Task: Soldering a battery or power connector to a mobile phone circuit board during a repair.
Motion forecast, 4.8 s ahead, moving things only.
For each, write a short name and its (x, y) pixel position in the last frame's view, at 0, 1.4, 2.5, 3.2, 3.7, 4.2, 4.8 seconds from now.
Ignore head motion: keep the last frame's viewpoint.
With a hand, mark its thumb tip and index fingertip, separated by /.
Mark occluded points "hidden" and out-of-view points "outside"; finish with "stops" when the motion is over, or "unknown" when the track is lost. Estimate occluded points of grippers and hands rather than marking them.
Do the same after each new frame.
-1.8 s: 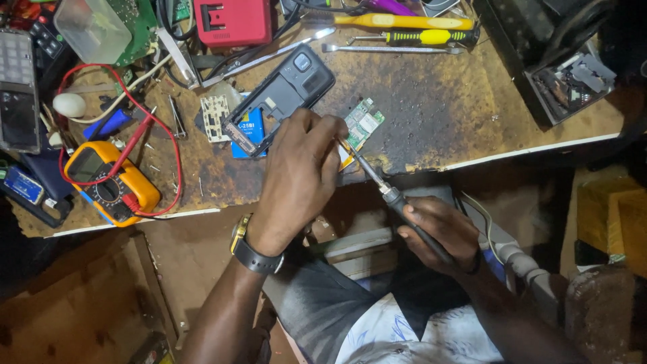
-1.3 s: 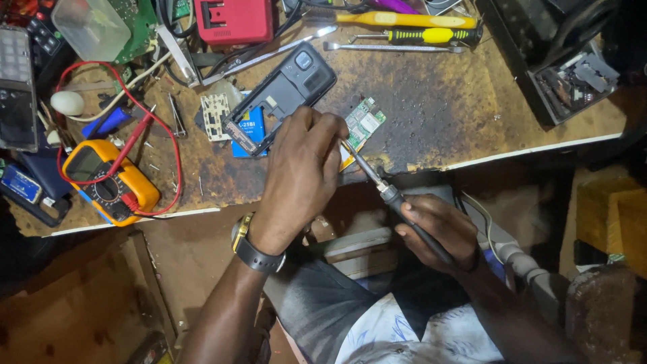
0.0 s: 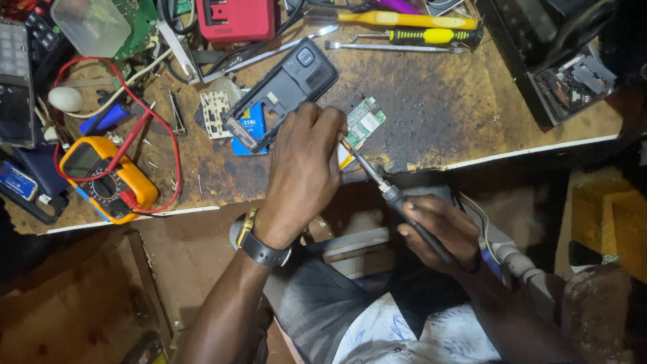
right hand: (402, 219)/(403, 220) (403, 217)/(401, 213) (403, 212)/(400, 202) (406, 215)/(401, 213) (403, 214)/(402, 212) (403, 219)/(403, 218) (399, 222)/(402, 218)

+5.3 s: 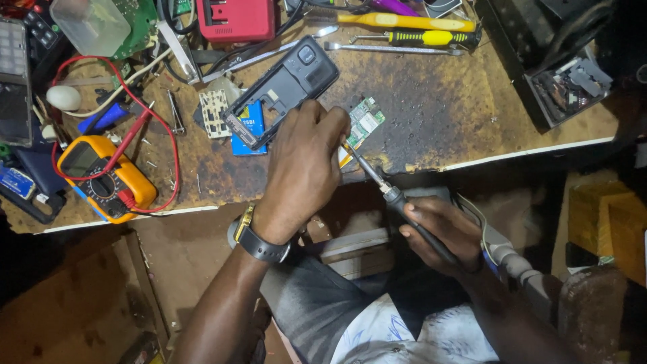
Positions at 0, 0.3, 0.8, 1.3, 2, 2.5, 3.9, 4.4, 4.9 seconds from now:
black-handled soldering iron: (397, 201) (400, 203) (399, 202) (403, 202) (438, 188) (424, 192) (417, 190) stops
white phone screen with yellow edges: (343, 157) (342, 158) (341, 158) (339, 160) (319, 162) (312, 163) stops
left hand: (331, 134)/(345, 141) (324, 136)/(344, 144) (322, 140)/(344, 144) (318, 144)/(339, 146) (331, 192)/(306, 165) (326, 193)/(313, 169) (328, 199)/(326, 178) stops
right hand: (408, 219)/(404, 214) (412, 216)/(406, 204) (410, 216)/(406, 212) (410, 222)/(410, 221) (439, 203)/(447, 186) (421, 205)/(427, 185) (414, 202)/(419, 185) stops

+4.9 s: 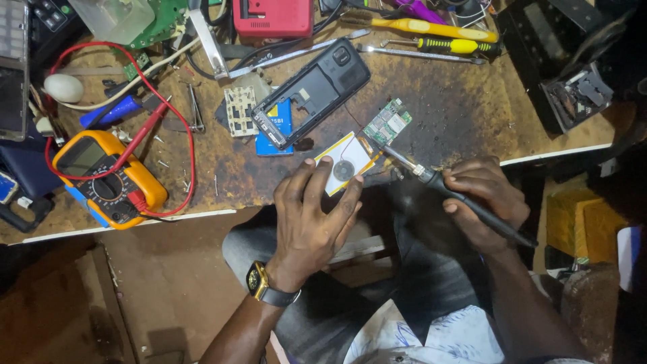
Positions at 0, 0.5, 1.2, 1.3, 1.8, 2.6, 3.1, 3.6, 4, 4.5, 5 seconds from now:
black-handled soldering iron: (448, 190) (451, 193) (454, 199) (455, 200) (455, 199) (456, 199) (456, 199) (462, 198) (561, 175) (485, 193) (509, 163)
left hand: (358, 200)/(360, 181) (356, 201)/(359, 182) (357, 200)/(360, 181) (357, 200)/(360, 181) (355, 202)/(356, 180) (355, 202)/(357, 180) (354, 202)/(357, 180) (354, 203)/(357, 181) (325, 205)/(326, 196) (322, 199)/(321, 181) (336, 205)/(329, 173)
right hand: (441, 200)/(446, 183) (446, 204)/(450, 188) (452, 210)/(456, 194) (453, 210)/(457, 193) (456, 209)/(458, 193) (455, 211)/(458, 194) (455, 211)/(458, 193) (463, 211)/(468, 194) (590, 204)/(594, 178) (477, 204)/(497, 185) (514, 165)/(512, 153)

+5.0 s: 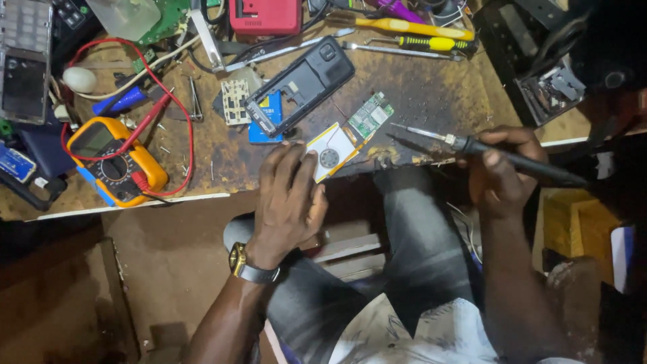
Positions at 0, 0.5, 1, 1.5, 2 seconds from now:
black-handled soldering iron: (483, 150) (482, 152) (482, 151) (494, 151) (607, 202)
white phone screen with yellow edges: (328, 152) (330, 152) (320, 156) (285, 157) (288, 166)
left hand: (321, 186)/(315, 156) (329, 182)/(313, 152) (320, 184)/(304, 156) (291, 185)/(265, 155) (292, 193)/(264, 172)
right hand: (487, 151)/(487, 141) (483, 154)/(482, 141) (484, 154)/(483, 140) (501, 158)/(501, 143) (642, 227)/(644, 208)

